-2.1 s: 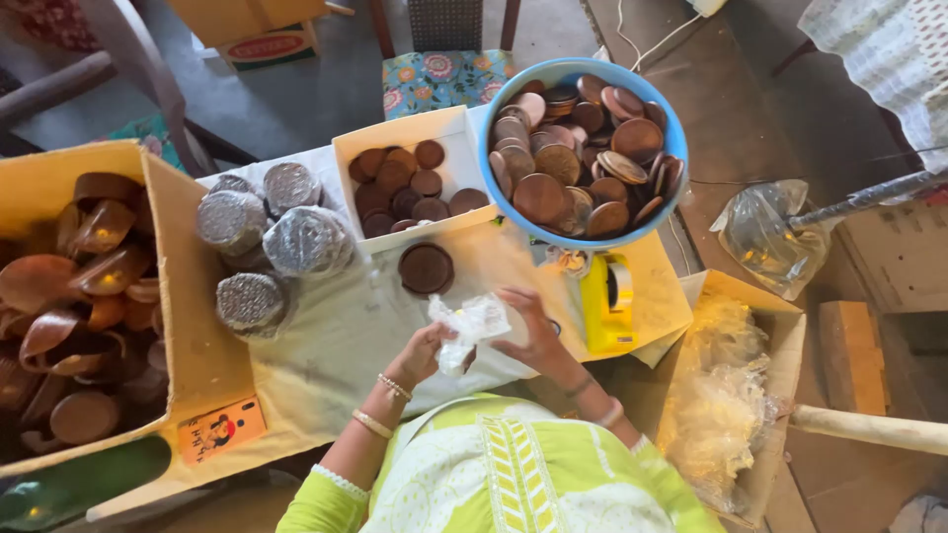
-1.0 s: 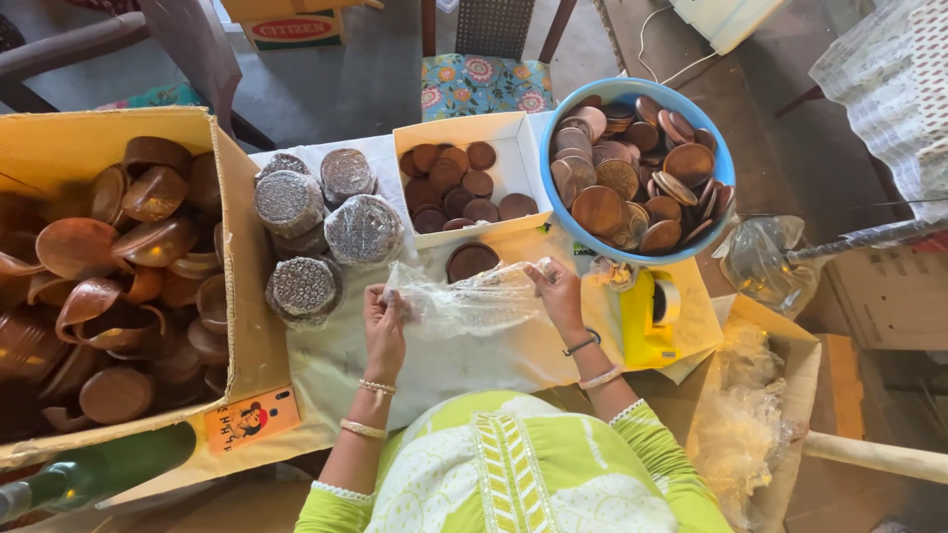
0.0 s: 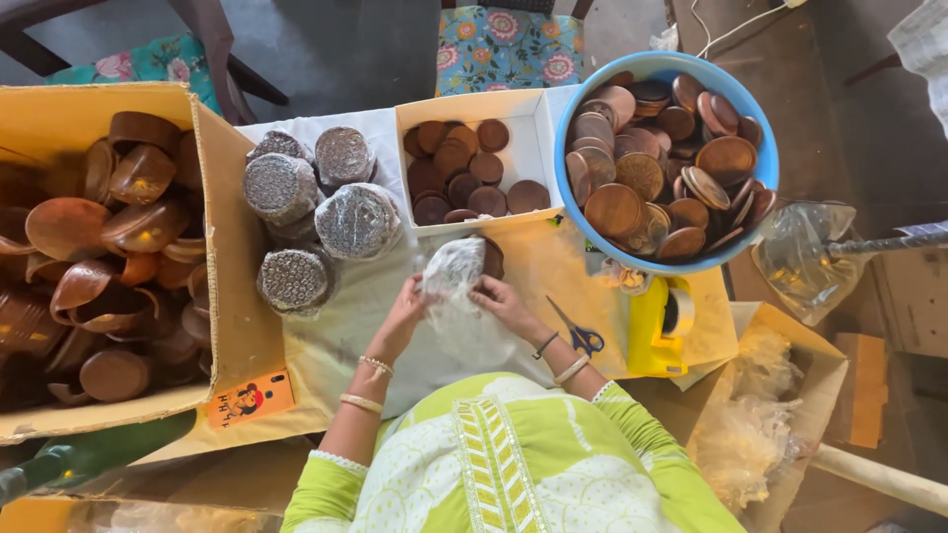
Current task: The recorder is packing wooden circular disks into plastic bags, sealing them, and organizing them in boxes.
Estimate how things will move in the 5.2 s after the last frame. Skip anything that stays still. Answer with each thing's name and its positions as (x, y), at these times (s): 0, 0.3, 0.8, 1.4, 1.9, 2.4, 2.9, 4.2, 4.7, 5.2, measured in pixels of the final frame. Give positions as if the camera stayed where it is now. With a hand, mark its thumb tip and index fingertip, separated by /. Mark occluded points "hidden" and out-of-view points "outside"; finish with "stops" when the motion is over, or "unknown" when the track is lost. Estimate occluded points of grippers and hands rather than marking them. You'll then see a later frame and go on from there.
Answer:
clear plastic wrap piece: (459, 289) (467, 294) (469, 290) (489, 286) (473, 314) (481, 305) (480, 313) (472, 308) stops
left hand: (429, 288)/(434, 274) (433, 306)/(431, 303) (419, 302)/(418, 286) (461, 270)/(454, 267) (431, 272)/(415, 245) (451, 315)/(444, 276) (481, 286)/(475, 280) (459, 284)/(455, 285) (473, 277)/(468, 275) (455, 271)/(455, 272)
right hand: (468, 299)/(468, 299) (487, 275)/(489, 278) (500, 267)/(504, 270) (490, 305)/(495, 299) (522, 277)/(513, 276) (522, 270)/(522, 274) (500, 278)/(491, 274) (485, 311)/(490, 290) (483, 311)/(483, 279) (483, 311)/(478, 274)

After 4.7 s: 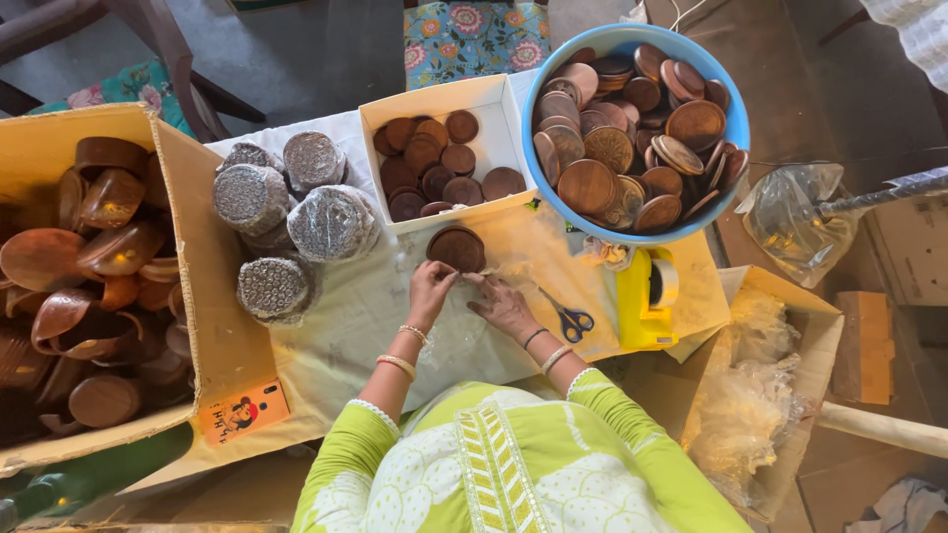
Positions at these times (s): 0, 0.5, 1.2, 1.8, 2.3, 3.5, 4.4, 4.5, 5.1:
clear plastic wrap piece: (459, 301) (455, 300) (461, 306) (464, 310) (455, 312) (469, 292) (477, 296) stops
left hand: (457, 275)/(453, 273) (441, 271)/(440, 272) (464, 295)/(456, 278) (472, 296)/(463, 289) (478, 300)/(474, 281) (431, 281)/(436, 275) (460, 312)/(463, 288) stops
right hand: (469, 306)/(465, 275) (468, 307)/(459, 271) (476, 281)/(475, 275) (471, 291)/(470, 285) (477, 288)/(480, 288) (576, 304)/(578, 298) (681, 326)/(687, 324) (683, 326)/(689, 323) (711, 344)/(711, 347)

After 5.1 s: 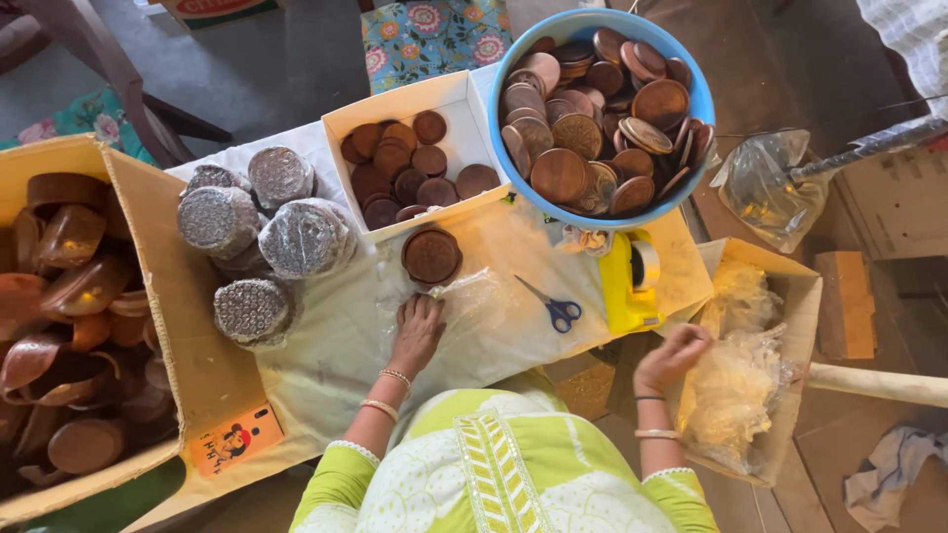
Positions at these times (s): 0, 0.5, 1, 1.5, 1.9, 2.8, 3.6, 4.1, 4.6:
clear plastic wrap piece: (456, 301) (448, 308) (445, 314) (451, 325) (462, 325) (461, 321) (691, 354) hidden hidden
left hand: (443, 325)/(441, 298) (421, 318)/(414, 294) (431, 338)/(427, 312) (416, 342)/(404, 314) (434, 375)/(442, 342) (446, 348)/(450, 301) (492, 327)/(495, 316) (487, 319)/(492, 313) (495, 315)/(502, 308)
right hand: (688, 328)/(688, 331) (491, 301)/(486, 273) (467, 327)/(458, 303) (494, 335)/(474, 275) (505, 334)/(488, 273) (480, 328)/(479, 296) (699, 372)/(722, 370) (618, 310)/(616, 306) (650, 315)/(653, 304)

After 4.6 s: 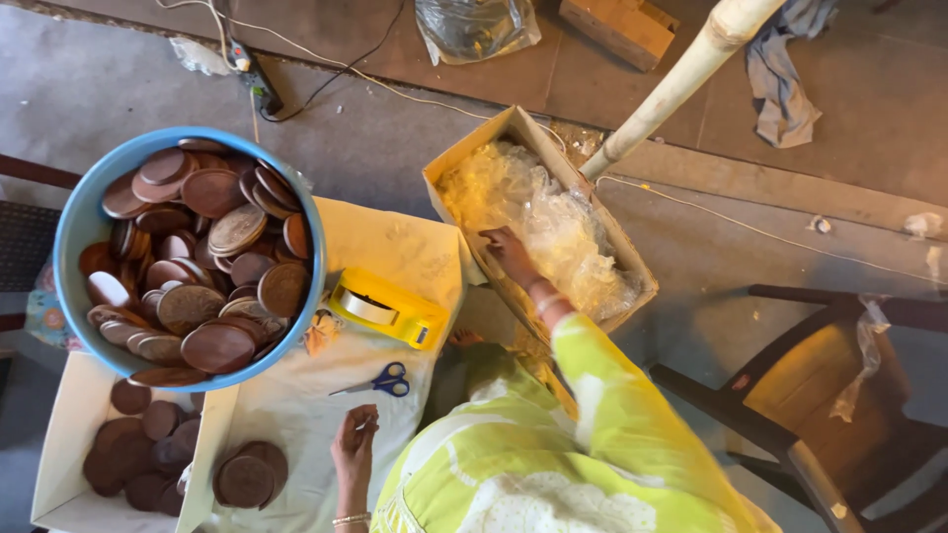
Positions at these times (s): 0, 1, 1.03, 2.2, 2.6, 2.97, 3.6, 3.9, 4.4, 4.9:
clear bubble wrap sheet: hidden (585, 311) (580, 314) (469, 369) (364, 401) (345, 426) (327, 430) (342, 415) (313, 400) (309, 451)
left hand: (373, 420)/(372, 408) (432, 415)/(434, 402) (441, 413)/(444, 397) (439, 362)/(441, 347) (339, 422)/(327, 389) (309, 475)/(294, 464) (332, 462)/(290, 466) (324, 485)/(316, 487) (350, 440)/(322, 415) (275, 477)/(237, 482)
right hand: (486, 245)/(479, 234) (601, 294)/(592, 288) (594, 297)/(587, 287) (532, 330)/(531, 305) (392, 390)/(380, 372) (349, 357)/(354, 355) (331, 396)/(335, 392) (337, 352)/(359, 343) (326, 379)/(300, 346) (321, 406)/(306, 406)

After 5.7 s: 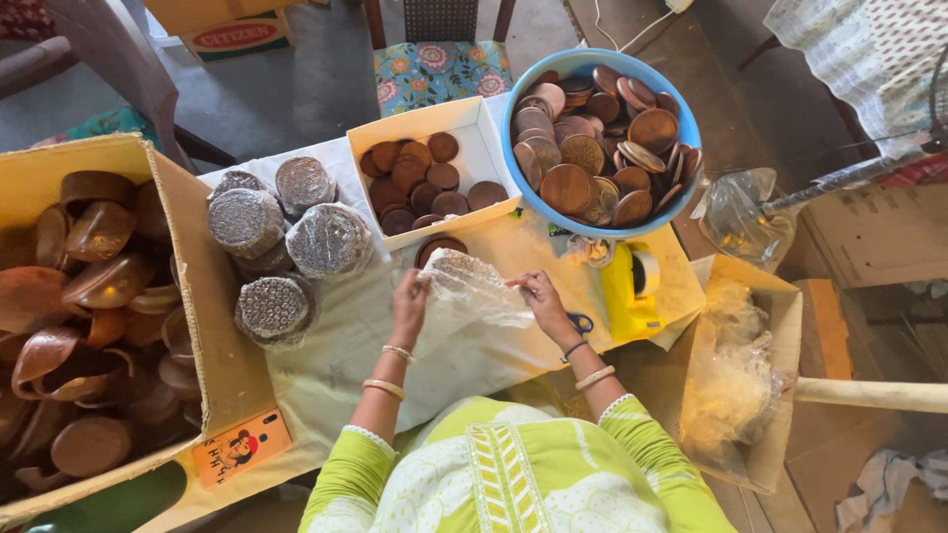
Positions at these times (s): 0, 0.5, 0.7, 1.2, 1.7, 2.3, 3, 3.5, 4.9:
clear bubble wrap sheet: (474, 289) (463, 284) (446, 288) (448, 312) (453, 311) (452, 315) (452, 315) (453, 319) (467, 314)
round wooden coaster set: (441, 259) (441, 259) (441, 259) (441, 259) (441, 259) (441, 259) (441, 259) (441, 259) (448, 285)
left hand: (431, 279)/(425, 273) (428, 289)/(425, 287) (458, 327)/(449, 300) (473, 370)/(476, 355) (470, 353)/(469, 326) (476, 358)/(463, 320) (482, 367)/(466, 324) (452, 349)/(440, 327) (442, 294)/(421, 272)
right hand: (520, 292)/(509, 284) (535, 293)/(530, 277) (509, 304)/(502, 292) (494, 335)/(488, 326) (488, 345)/(490, 342) (483, 347)/(493, 348) (490, 350)/(485, 333) (491, 356)/(482, 323) (497, 356)/(481, 309)

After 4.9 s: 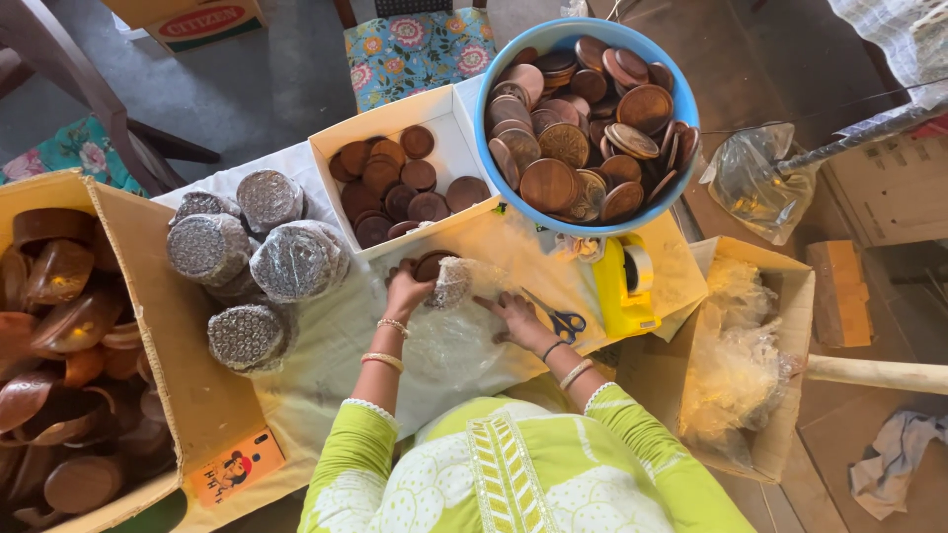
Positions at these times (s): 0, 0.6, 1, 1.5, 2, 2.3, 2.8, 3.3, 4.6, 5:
clear bubble wrap sheet: (462, 303) (447, 311) (447, 315) (452, 314) (451, 308) (449, 309) (447, 310) (447, 311) (440, 306) (434, 298)
round wooden coaster set: (438, 277) (407, 289) (360, 321) (421, 307) (458, 309) (455, 313) (454, 311) (454, 313) (454, 306) (449, 301)
left hand: (437, 283)/(413, 261) (399, 289)/(394, 282) (344, 326)/(335, 320) (413, 317)/(395, 295) (453, 336)/(464, 319) (448, 342)/(463, 324) (444, 347)/(460, 319) (472, 372)/(479, 340) (463, 327)/(464, 314) (451, 315)/(449, 302)
right hand: (496, 344)/(475, 297) (497, 343)/(474, 296) (494, 342)/(472, 294) (495, 337)/(470, 285) (496, 337)/(482, 287) (491, 339)/(484, 292) (482, 363)/(485, 352) (490, 362)/(491, 353) (486, 328)/(480, 323) (468, 308)/(466, 296)

